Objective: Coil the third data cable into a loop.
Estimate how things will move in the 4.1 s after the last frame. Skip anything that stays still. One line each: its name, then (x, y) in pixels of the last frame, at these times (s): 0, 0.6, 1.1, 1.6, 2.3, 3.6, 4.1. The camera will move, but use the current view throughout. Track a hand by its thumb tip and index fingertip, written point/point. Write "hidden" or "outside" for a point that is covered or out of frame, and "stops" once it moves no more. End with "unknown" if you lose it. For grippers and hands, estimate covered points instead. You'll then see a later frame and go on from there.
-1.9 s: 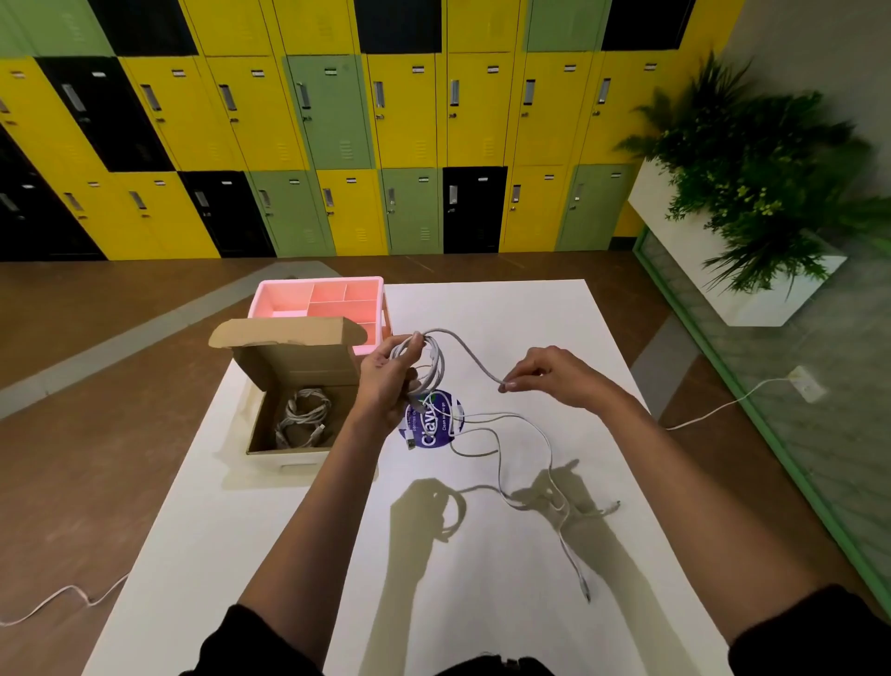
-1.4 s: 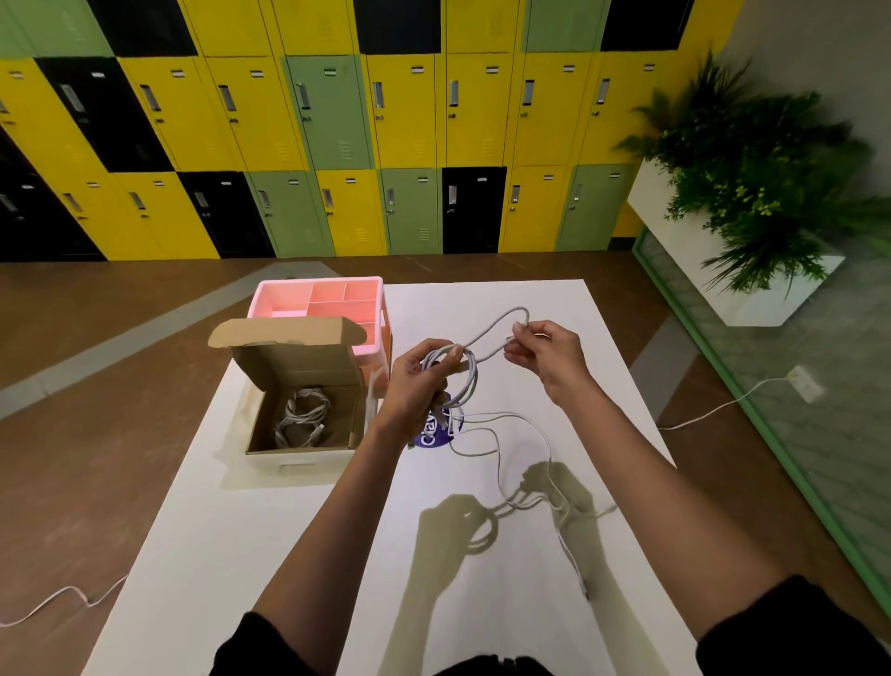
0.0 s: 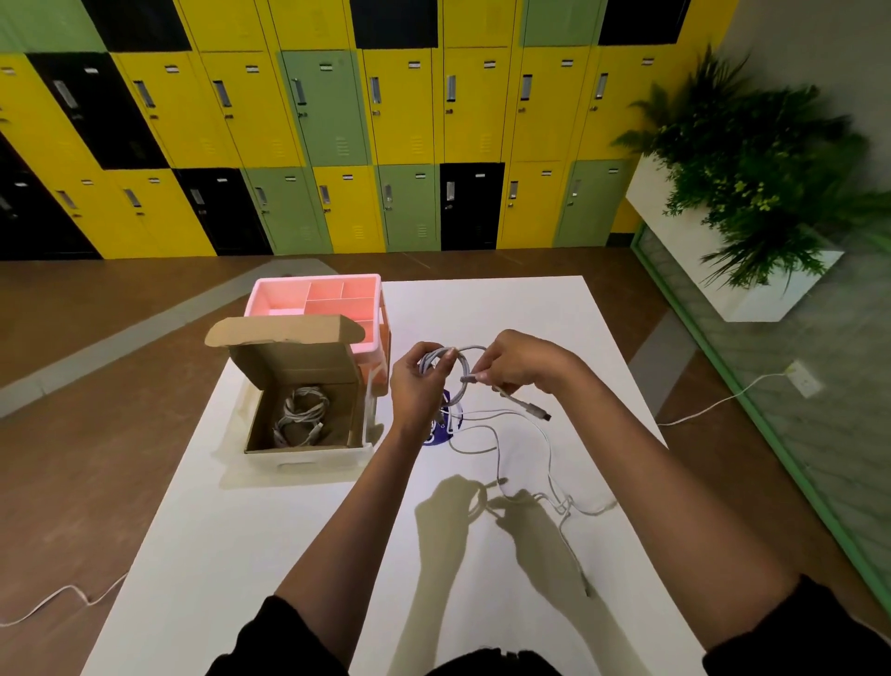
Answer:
left hand: (454, 349)/(451, 351) (446, 362)/(439, 364) (435, 358)/(435, 369) (435, 357)/(444, 366) (478, 349)/(476, 350) (475, 356)/(471, 354) (467, 342)/(461, 341)
right hand: (476, 376)/(474, 379) (476, 330)/(460, 339) (531, 319)/(511, 322) (551, 313)/(534, 314) (546, 320)/(535, 315) (481, 364)/(476, 362) (462, 368)/(455, 358)

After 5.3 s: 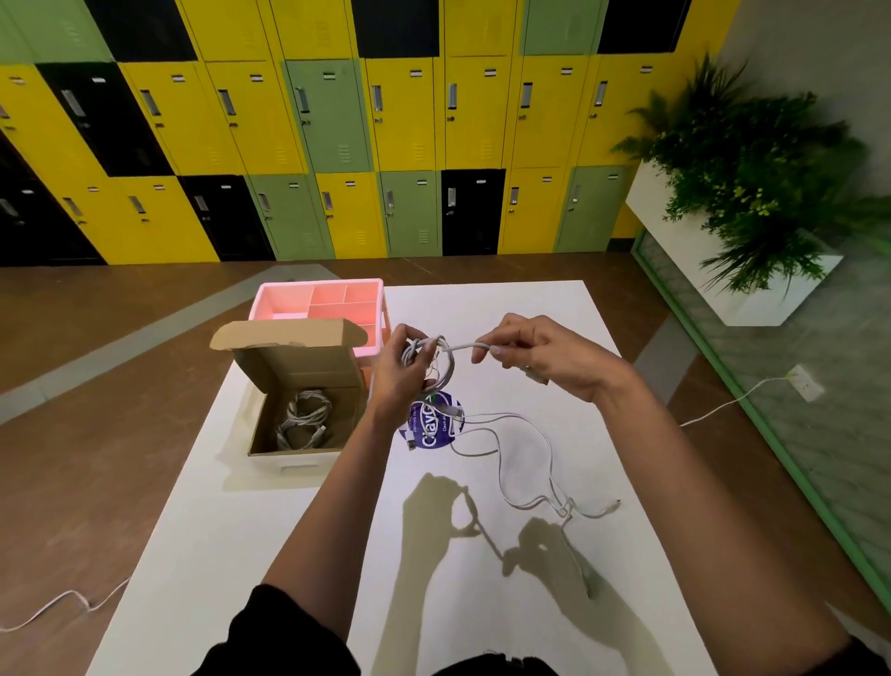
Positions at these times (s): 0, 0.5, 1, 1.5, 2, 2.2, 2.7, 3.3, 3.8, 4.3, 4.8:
thick gray-white data cable: (437, 367) (470, 375) (482, 375) (480, 366) (473, 365) (470, 370) (457, 372) (473, 359) stops
left hand: (434, 342)/(428, 345) (476, 359)/(486, 342) (490, 349)/(487, 347) (483, 340)/(489, 317) (470, 332)/(477, 330) (459, 335)/(465, 335) (446, 347)/(456, 345) (457, 330)/(454, 343) (461, 335)/(459, 349) (473, 332)/(467, 345) (466, 343)/(457, 349)
right hand: (489, 349)/(470, 358) (531, 325)/(519, 327) (526, 338)/(515, 333) (493, 358)/(482, 343) (477, 372)/(470, 370) (485, 370)/(490, 361) (498, 359)/(489, 376) (506, 371)/(501, 373) (504, 367)/(484, 359) (492, 355)/(484, 352) (486, 364)/(479, 364)

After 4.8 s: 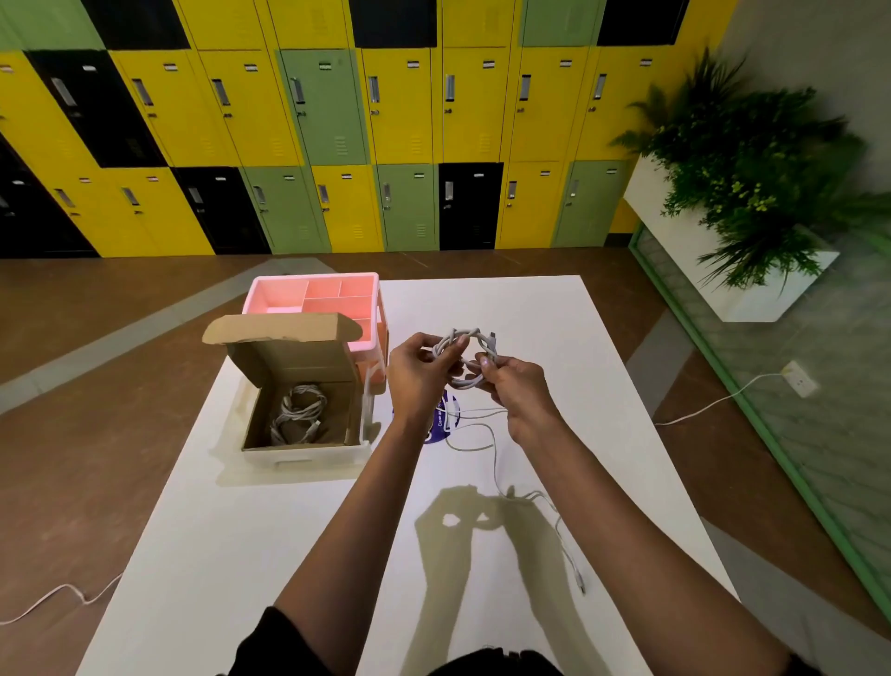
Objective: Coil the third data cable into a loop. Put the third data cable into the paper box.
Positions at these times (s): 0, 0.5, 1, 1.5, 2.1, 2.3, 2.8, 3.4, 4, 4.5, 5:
thick gray-white data cable: (469, 355) (469, 363) (470, 367) (482, 348) (492, 339) (498, 342) (493, 341) (528, 386) (458, 442) (312, 410) (312, 427)
left hand: (461, 339)/(452, 344) (464, 344)/(463, 352) (460, 344)/(467, 362) (460, 339)/(459, 348) (473, 353)/(467, 351) (481, 360)/(473, 354) (464, 352)/(465, 351) (516, 387)/(512, 370) (434, 442)/(429, 433) (292, 409)/(287, 399) (292, 431)/(284, 423)
right hand: (481, 359)/(474, 359) (475, 371)/(471, 372) (475, 373)/(470, 374) (488, 360)/(484, 359) (503, 348)/(495, 350) (508, 350)/(500, 355) (500, 351)/(492, 357) (548, 376)/(548, 368) (478, 437)/(475, 437) (335, 406)/(336, 398) (323, 411)/(329, 407)

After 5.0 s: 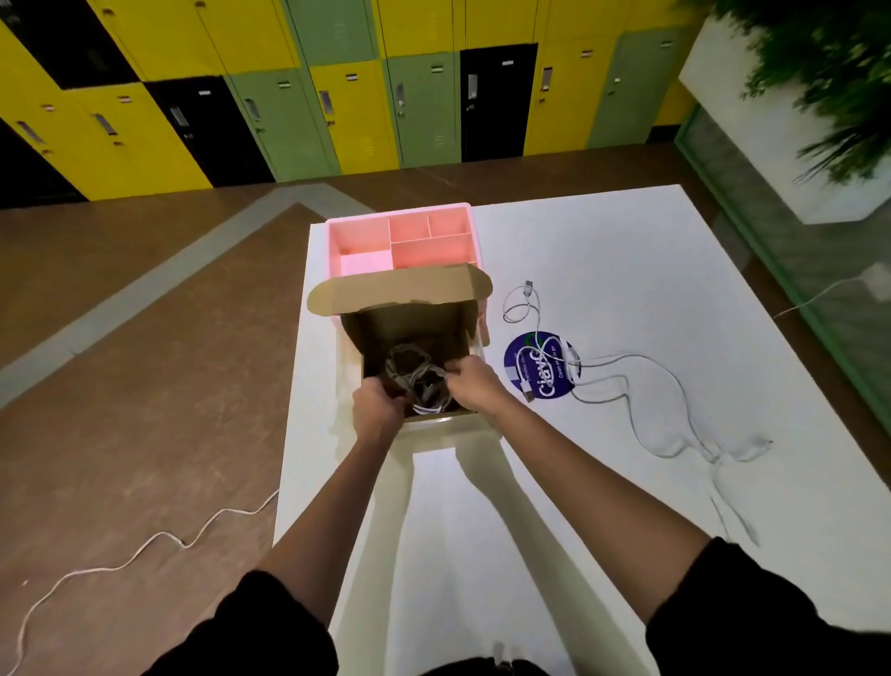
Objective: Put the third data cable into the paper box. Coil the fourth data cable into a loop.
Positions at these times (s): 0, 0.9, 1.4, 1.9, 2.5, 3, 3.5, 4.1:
thin white data cable: (633, 425) (565, 357) (554, 363) (586, 368) (675, 361) (723, 348) (720, 336) (675, 349)
left hand: (406, 397)/(393, 388) (518, 349)/(512, 335) (526, 357)/(518, 365) (547, 322)/(573, 333) (634, 329)/(659, 348) (701, 323)/(737, 344) (711, 304)/(760, 301) (672, 284)/(686, 289)
right hand: (445, 375)/(442, 368) (581, 340)/(563, 338) (554, 341)/(549, 333) (592, 355)/(610, 374) (685, 336)/(684, 363) (753, 268)/(745, 303) (752, 282)/(735, 315) (717, 363)/(704, 391)

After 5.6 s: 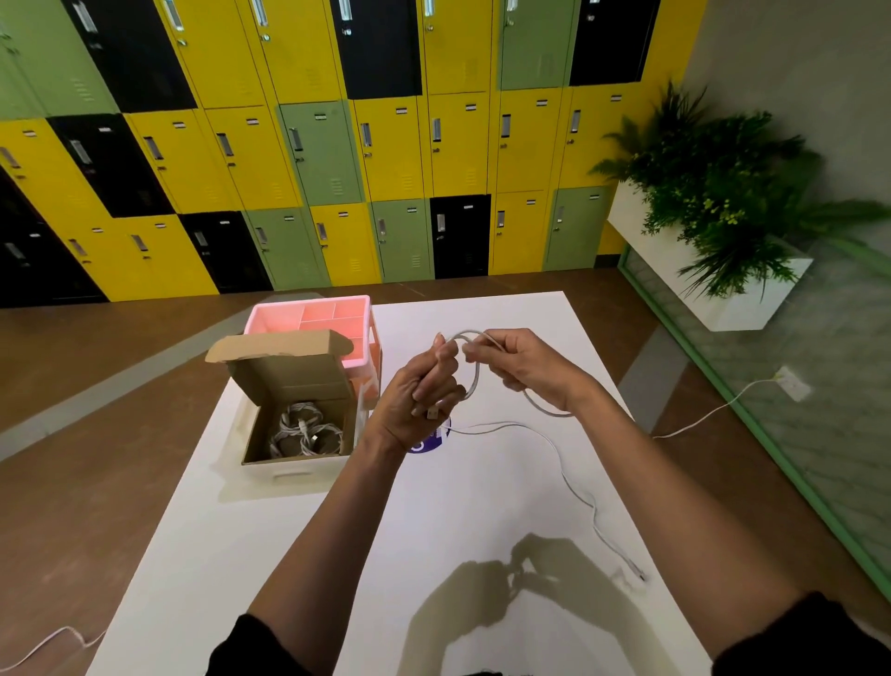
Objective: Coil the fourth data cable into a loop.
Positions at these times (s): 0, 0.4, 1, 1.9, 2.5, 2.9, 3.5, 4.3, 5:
thin white data cable: (471, 365) (476, 363) (455, 350) (470, 380) (488, 372) (475, 363) (463, 366) (486, 383) (476, 380)
left hand: (450, 345)/(456, 356) (452, 342)/(458, 361) (432, 321)/(462, 311) (471, 367)/(488, 388) (466, 345)/(468, 364) (451, 336)/(455, 360) (442, 340)/(447, 368) (474, 349)/(459, 378) (463, 350)/(461, 379)
right hand: (465, 344)/(467, 364) (473, 340)/(485, 353) (474, 363)/(470, 388) (465, 362)/(497, 371) (490, 333)/(488, 356) (486, 349)/(480, 383) (497, 360)/(482, 373) (506, 323)/(501, 328) (479, 355)/(470, 357)

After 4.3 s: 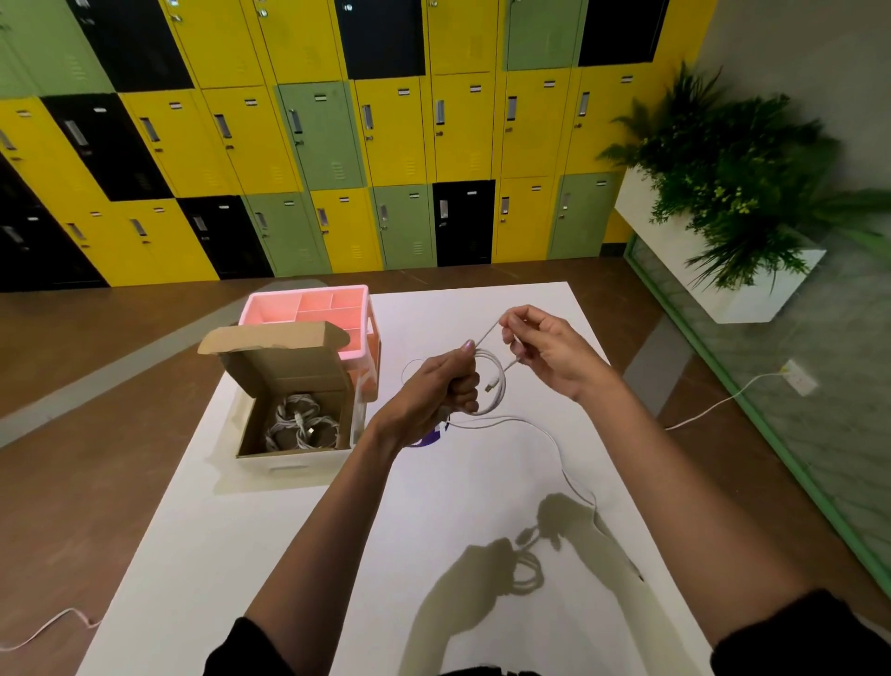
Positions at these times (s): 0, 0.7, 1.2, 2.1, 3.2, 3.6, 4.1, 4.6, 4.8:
thin white data cable: (484, 381) (475, 377) (478, 385) (465, 374) (461, 363) (477, 367) (474, 373) (467, 371) (477, 376)
left hand: (473, 345)/(456, 376) (461, 346)/(459, 377) (464, 353)/(462, 384) (452, 345)/(457, 373) (441, 329)/(444, 366) (452, 348)/(470, 368) (460, 342)/(464, 367) (446, 336)/(453, 364) (470, 345)/(466, 367)
right hand: (507, 318)/(501, 323) (478, 351)/(469, 353) (480, 366)/(473, 368) (476, 382)/(483, 375) (491, 327)/(472, 335) (498, 320)/(487, 325) (502, 316)/(488, 324) (489, 371)/(485, 366) (495, 331)/(496, 325)

